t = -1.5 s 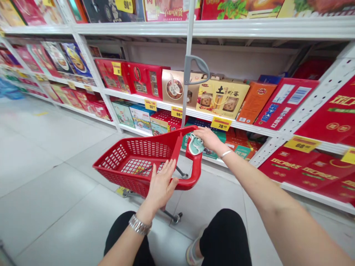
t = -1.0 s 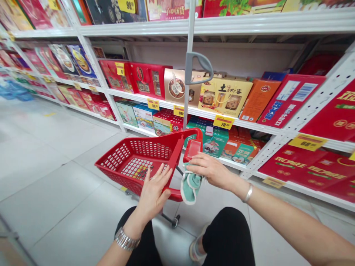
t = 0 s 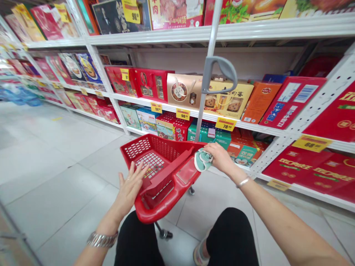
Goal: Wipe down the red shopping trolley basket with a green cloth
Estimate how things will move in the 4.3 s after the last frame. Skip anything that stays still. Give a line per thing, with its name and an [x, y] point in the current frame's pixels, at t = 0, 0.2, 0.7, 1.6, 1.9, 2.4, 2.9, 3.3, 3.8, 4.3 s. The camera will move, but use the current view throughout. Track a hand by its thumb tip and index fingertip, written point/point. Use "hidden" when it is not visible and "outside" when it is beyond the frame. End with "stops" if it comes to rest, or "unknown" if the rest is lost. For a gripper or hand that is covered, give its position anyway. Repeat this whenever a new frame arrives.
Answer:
red shopping trolley: [158, 171] [163, 166] [170, 162] [191, 168] [189, 168] [187, 163] [190, 163] [190, 166] [194, 162] [191, 160]
green cloth: [202, 160] [202, 173] [173, 233] [175, 175] [202, 181] [215, 176] [169, 167] [191, 173] [172, 176] [165, 164]
left hand: [122, 179]/[130, 166] [105, 172]/[110, 160] [148, 182]/[153, 162] [128, 151]/[125, 144] [126, 144]/[120, 140] [128, 144]/[122, 138] [128, 144]/[125, 136] [132, 143]/[127, 136] [137, 142]/[133, 134] [134, 142]/[131, 135]
right hand: [192, 154]/[184, 154] [197, 168]/[184, 165] [161, 224]/[146, 225] [164, 183]/[154, 171] [193, 189]/[183, 178] [206, 181]/[200, 174] [149, 173]/[141, 161] [175, 177]/[166, 172] [153, 187]/[149, 187] [160, 167]/[151, 160]

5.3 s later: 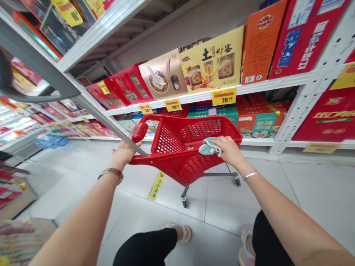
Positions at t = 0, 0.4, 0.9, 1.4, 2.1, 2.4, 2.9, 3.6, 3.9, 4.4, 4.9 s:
red shopping trolley: [186, 148] [189, 145] [182, 149] [181, 149] [171, 152] [168, 152] [166, 156] [164, 160] [164, 159] [166, 159] [171, 156]
green cloth: [210, 147] [167, 157] [185, 161] [208, 155] [218, 159] [211, 158] [195, 180] [206, 152] [197, 181] [204, 165] [198, 179]
left hand: [123, 144]/[122, 139] [122, 147]/[123, 143] [98, 149]/[99, 148] [149, 162]/[147, 152] [149, 153]/[144, 150] [146, 154]/[144, 153] [141, 160]/[140, 158] [137, 166]/[138, 166] [136, 166]/[137, 165] [141, 164]/[140, 163] [137, 156]/[136, 152]
right hand: [198, 149]/[191, 142] [161, 160]/[150, 152] [177, 161]/[165, 157] [199, 158]/[188, 151] [206, 156]/[197, 155] [198, 160]/[187, 156] [178, 206]/[169, 180] [194, 156]/[185, 154] [180, 190]/[172, 186] [189, 169]/[182, 168] [186, 184]/[175, 184]

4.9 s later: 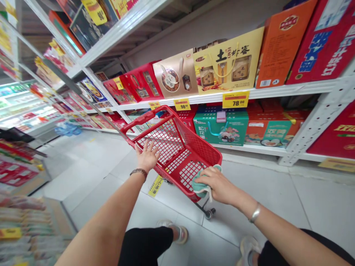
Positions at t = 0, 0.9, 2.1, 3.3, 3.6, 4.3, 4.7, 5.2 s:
red shopping trolley: [176, 157] [177, 153] [183, 164] [182, 158] [185, 158] [180, 160] [178, 162] [179, 165]
green cloth: [202, 183] [189, 188] [204, 161] [197, 163] [207, 148] [199, 156] [190, 176] [197, 171]
left hand: [143, 152]/[142, 148] [156, 167]/[150, 157] [171, 192]/[170, 178] [158, 181]/[155, 174] [159, 181]/[156, 176] [151, 184]/[148, 180] [152, 188]/[154, 183] [157, 192]/[158, 190]
right hand: [189, 187]/[177, 185] [175, 194]/[166, 192] [186, 166]/[181, 161] [187, 166]/[177, 158] [192, 151]/[185, 145] [188, 157]/[176, 154] [172, 177]/[167, 178] [180, 173]/[174, 171]

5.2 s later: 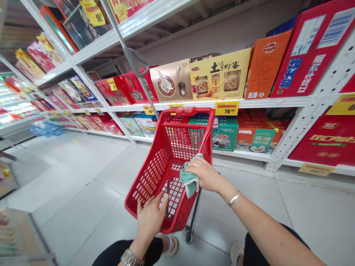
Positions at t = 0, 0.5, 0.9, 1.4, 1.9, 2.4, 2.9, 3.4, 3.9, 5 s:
red shopping trolley: [172, 170] [180, 176] [191, 184] [187, 178] [184, 162] [177, 154] [177, 158] [180, 158] [176, 160] [180, 161]
green cloth: [190, 177] [204, 164] [211, 161] [212, 168] [200, 189] [201, 182] [221, 161] [178, 173] [218, 151] [202, 159]
left hand: [149, 198]/[150, 196] [188, 220]/[188, 207] [161, 186]/[161, 175] [161, 173]/[156, 168] [162, 159]/[157, 162] [171, 158]/[168, 157] [147, 156]/[147, 154] [154, 161]/[154, 157] [99, 174]/[103, 172] [140, 182]/[146, 166]
right hand: [173, 178]/[167, 176] [186, 165]/[179, 162] [192, 164]/[186, 164] [194, 169]/[188, 170] [188, 184]/[182, 188] [188, 181]/[184, 178] [208, 161]/[202, 156] [161, 174]/[154, 163] [205, 153]/[199, 146] [183, 160]/[178, 156]

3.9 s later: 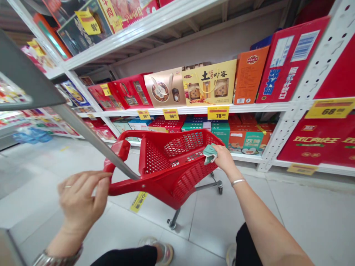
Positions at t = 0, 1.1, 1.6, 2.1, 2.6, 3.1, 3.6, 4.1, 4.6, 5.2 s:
red shopping trolley: [169, 164] [173, 164] [169, 165] [164, 165] [164, 167] [171, 166] [177, 163] [178, 164] [174, 167] [173, 168]
green cloth: [210, 154] [194, 162] [182, 178] [181, 158] [171, 173] [208, 154] [155, 181] [157, 186] [189, 175] [212, 157]
left hand: [91, 179]/[96, 177] [134, 187]/[140, 170] [143, 190]/[144, 170] [142, 196]/[148, 183] [95, 191]/[108, 178] [116, 176]/[115, 168] [127, 178]/[122, 169] [126, 182]/[120, 171] [121, 186]/[119, 173] [122, 184]/[119, 174]
right hand: [198, 156]/[192, 150] [177, 164]/[171, 159] [161, 182]/[157, 172] [166, 159]/[161, 159] [155, 174]/[153, 172] [192, 159]/[187, 158] [132, 209]/[132, 172] [145, 191]/[136, 173] [180, 177]/[170, 171] [204, 157]/[199, 152]

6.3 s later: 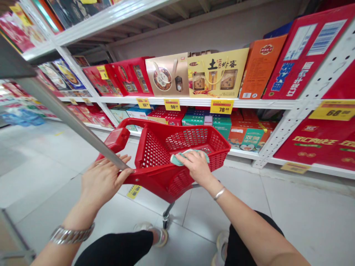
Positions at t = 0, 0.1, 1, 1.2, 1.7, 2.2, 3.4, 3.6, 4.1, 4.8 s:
red shopping trolley: [171, 157] [170, 156] [156, 156] [149, 157] [149, 155] [151, 158] [145, 162] [146, 162] [154, 158] [175, 157]
green cloth: [187, 157] [200, 153] [172, 179] [179, 164] [163, 184] [196, 152] [168, 158] [167, 162] [151, 174] [206, 136]
left hand: [112, 168]/[115, 160] [108, 164]/[112, 159] [146, 159]/[140, 152] [140, 168]/[133, 160] [138, 171]/[135, 164] [152, 177]/[146, 170] [134, 205]/[134, 185] [125, 201]/[128, 183] [122, 189]/[127, 178] [137, 179]/[138, 172]
right hand: [170, 163]/[158, 157] [190, 155]/[181, 151] [161, 182]/[152, 182] [167, 167]/[159, 168] [148, 188]/[141, 188] [186, 154]/[176, 147] [153, 165]/[151, 164] [152, 171]/[150, 171] [139, 186]/[128, 183] [188, 141]/[183, 135]

